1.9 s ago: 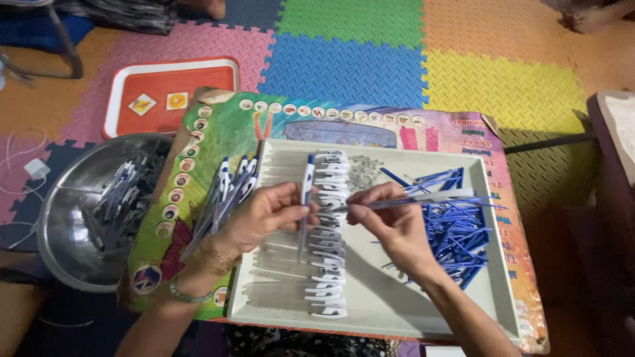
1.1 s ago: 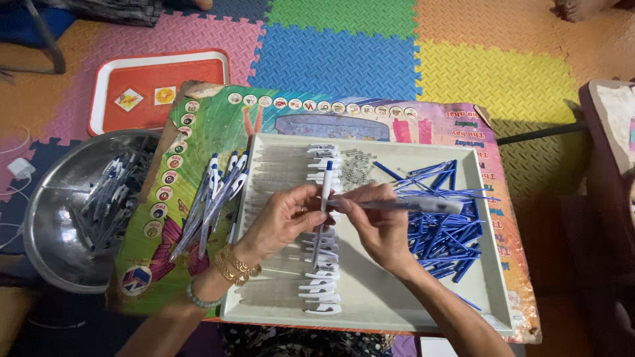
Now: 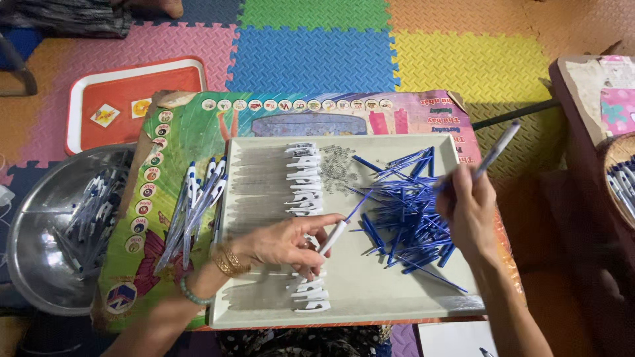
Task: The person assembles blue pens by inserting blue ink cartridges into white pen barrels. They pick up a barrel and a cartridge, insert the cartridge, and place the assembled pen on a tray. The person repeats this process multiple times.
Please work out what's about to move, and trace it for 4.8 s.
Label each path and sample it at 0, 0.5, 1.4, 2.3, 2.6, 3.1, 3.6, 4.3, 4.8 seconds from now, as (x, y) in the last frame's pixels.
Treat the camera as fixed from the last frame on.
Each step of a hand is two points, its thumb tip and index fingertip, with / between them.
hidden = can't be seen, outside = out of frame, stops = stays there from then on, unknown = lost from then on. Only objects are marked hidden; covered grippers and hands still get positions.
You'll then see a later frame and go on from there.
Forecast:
clear pen with white clip and blue button: (489, 159) (407, 170) (448, 161) (457, 188) (520, 198) (373, 204) (366, 205) (362, 214) (403, 211)
clear and white pen barrel: (319, 256) (322, 243) (290, 176) hidden hidden hidden hidden hidden hidden
clear and white pen barrel: hidden hidden hidden (184, 209) (172, 206) (284, 233) (292, 235) (295, 232) (300, 243)
left hand: (321, 262)/(344, 217) (323, 250)/(349, 211) (297, 177)/(307, 173) (192, 207)/(187, 196) (181, 197)/(181, 194) (287, 229)/(297, 199) (296, 230)/(310, 208) (306, 232)/(314, 202) (311, 247)/(324, 212)
right hand: (464, 170)/(453, 183) (386, 189)/(380, 199) (422, 169)/(415, 170) (443, 202)/(441, 196) (495, 199)/(459, 207) (322, 215)/(327, 208) (312, 214)/(318, 212) (313, 219)/(319, 216) (344, 208)/(328, 206)

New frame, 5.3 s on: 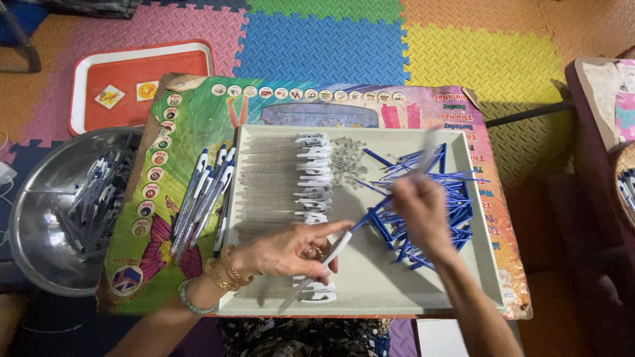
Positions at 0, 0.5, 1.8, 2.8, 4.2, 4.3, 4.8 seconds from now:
clear pen with white clip and blue button: (425, 164) (429, 201) (375, 163) (449, 171) (383, 208) (383, 208) (378, 237)
clear and white pen barrel: (317, 270) (323, 250) (309, 138) hidden hidden hidden hidden
clear and white pen barrel: hidden hidden hidden (193, 208) (305, 216) (306, 218) (310, 224)
left hand: (326, 275)/(353, 222) (327, 250)/(357, 205) (338, 184)/(334, 164) (207, 201)/(200, 183) (309, 221)/(314, 205) (312, 222)/(318, 206) (317, 232)/(319, 215)
right hand: (392, 181)/(391, 198) (408, 218)/(407, 202) (361, 166)/(349, 167) (414, 187)/(403, 175) (322, 208)/(330, 203) (322, 209)/(329, 205) (326, 222)/(330, 221)

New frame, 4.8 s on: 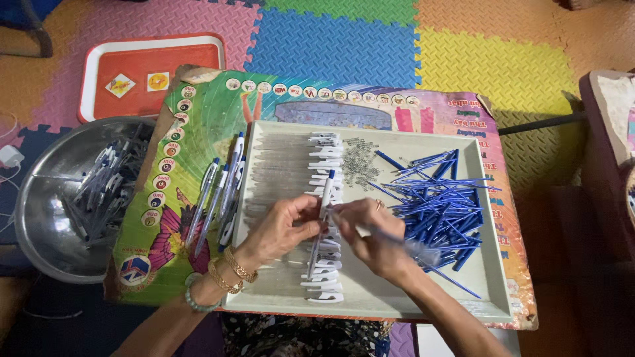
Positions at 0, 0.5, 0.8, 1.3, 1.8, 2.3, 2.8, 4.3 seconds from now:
clear pen with white clip and blue button: (390, 240) (447, 192) (418, 180) (443, 236) (497, 223) (405, 173) (383, 217) (405, 243)
clear and white pen barrel: (320, 223) (335, 235) (339, 252) (326, 243) (317, 228) (329, 194) (299, 182) hidden
left hand: (327, 231)/(330, 214) (346, 239)/(354, 227) (352, 259)/(365, 242) (331, 248)/(348, 237) (319, 228)/(335, 227) (345, 201)/(343, 204) (305, 184)/(315, 179) (371, 233)/(370, 232)
right hand: (338, 222)/(341, 221) (397, 194)/(379, 189) (392, 199)/(384, 214) (433, 251)/(446, 229) (467, 228)/(455, 232) (376, 192)/(357, 193) (385, 236)/(405, 232) (411, 257)/(414, 242)

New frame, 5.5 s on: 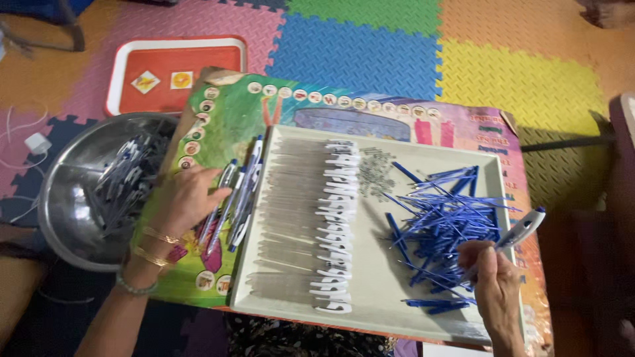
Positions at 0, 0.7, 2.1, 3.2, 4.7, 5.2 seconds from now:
clear pen with white clip and blue button: (509, 239) (449, 232) (460, 245) (437, 222) (467, 202) (463, 200)
clear and white pen barrel: (217, 201) (318, 228) (344, 245) (331, 288) (340, 165) (309, 180)
left hand: (228, 191)/(219, 169) (317, 229)/(331, 211) (351, 250)/(366, 223) (344, 288)/(378, 245) (343, 170)/(344, 177) (320, 184)/(326, 174)
right hand: (488, 248)/(458, 253) (388, 234)/(394, 222) (401, 230)/(388, 229) (421, 243)/(415, 227) (457, 216)/(456, 212) (453, 216)/(454, 220)

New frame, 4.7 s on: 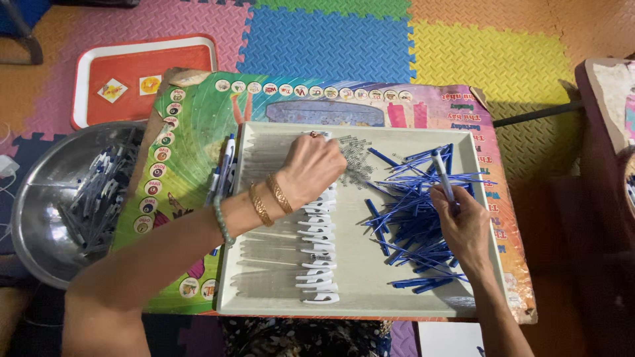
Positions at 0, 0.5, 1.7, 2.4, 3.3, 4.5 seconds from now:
clear pen with white clip and blue button: (443, 180) (438, 179) (440, 189) (390, 231) (405, 221) (358, 290)
clear and white pen barrel: (316, 157) (285, 175) hidden hidden hidden hidden
clear and white pen barrel: hidden hidden (249, 211) (320, 226) stops
left hand: (320, 161)/(321, 169) (298, 178)/(304, 167) (240, 197)/(253, 178) (322, 212)/(334, 188) (325, 224)/(340, 202) (337, 230)/(340, 211)
right hand: (435, 195)/(434, 191) (430, 195)/(432, 199) (398, 201)/(383, 211) (336, 219)/(346, 218) (344, 217)/(353, 215) (332, 244)/(329, 241)

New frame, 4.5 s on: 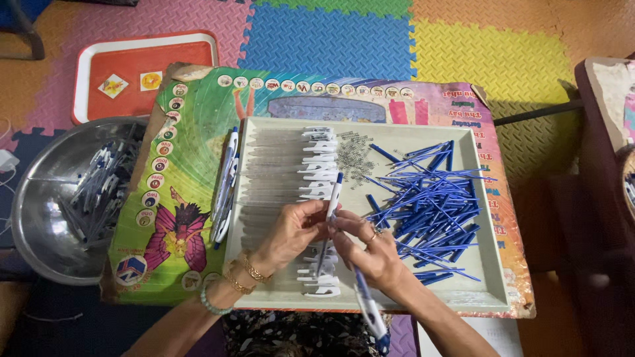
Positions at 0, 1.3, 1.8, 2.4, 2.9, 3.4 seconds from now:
clear pen with white clip and blue button: (362, 288) (412, 203) (474, 159) (466, 165) (464, 154) (455, 137)
clear and white pen barrel: (328, 224) (326, 256) (307, 168) (296, 160) (293, 186) hidden
left hand: (342, 228)/(344, 210) (332, 264)/(358, 218) (320, 179)/(327, 182) (295, 167)/(304, 154) (305, 194)/(313, 189) (226, 184)/(225, 171)
right hand: (337, 242)/(334, 239) (381, 218)/(372, 211) (441, 159)/(434, 163) (429, 169)/(424, 168) (435, 172)/(436, 169) (435, 154)/(436, 153)

